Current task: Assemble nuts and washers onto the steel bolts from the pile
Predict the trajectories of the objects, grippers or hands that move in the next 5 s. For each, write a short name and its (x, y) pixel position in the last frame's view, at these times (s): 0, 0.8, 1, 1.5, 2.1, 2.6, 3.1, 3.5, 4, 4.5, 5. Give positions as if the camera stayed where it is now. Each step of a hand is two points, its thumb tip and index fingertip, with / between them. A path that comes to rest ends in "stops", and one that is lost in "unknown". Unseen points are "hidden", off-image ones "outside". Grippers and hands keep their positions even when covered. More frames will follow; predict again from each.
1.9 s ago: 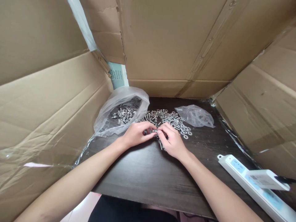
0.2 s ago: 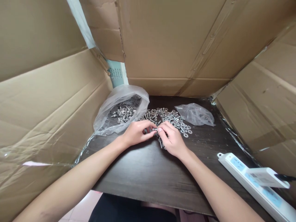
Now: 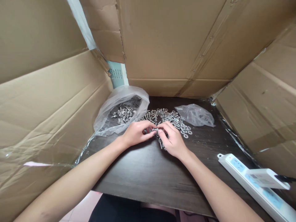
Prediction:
right hand: (159, 129)/(156, 130) (159, 129)/(157, 134) (158, 129)/(157, 134) (158, 130)/(157, 134) (159, 129)/(159, 135) (158, 129)/(159, 136) (159, 129)/(158, 134) stops

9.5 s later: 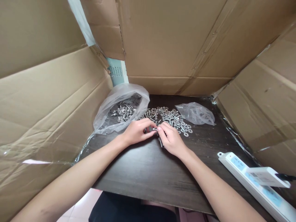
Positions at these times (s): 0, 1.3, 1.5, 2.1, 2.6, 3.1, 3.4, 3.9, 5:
right hand: (158, 128)/(159, 135) (159, 129)/(157, 132) (159, 128)/(158, 133) (158, 128)/(158, 134) (157, 129)/(157, 134) (158, 128)/(157, 134) (159, 129)/(156, 130) stops

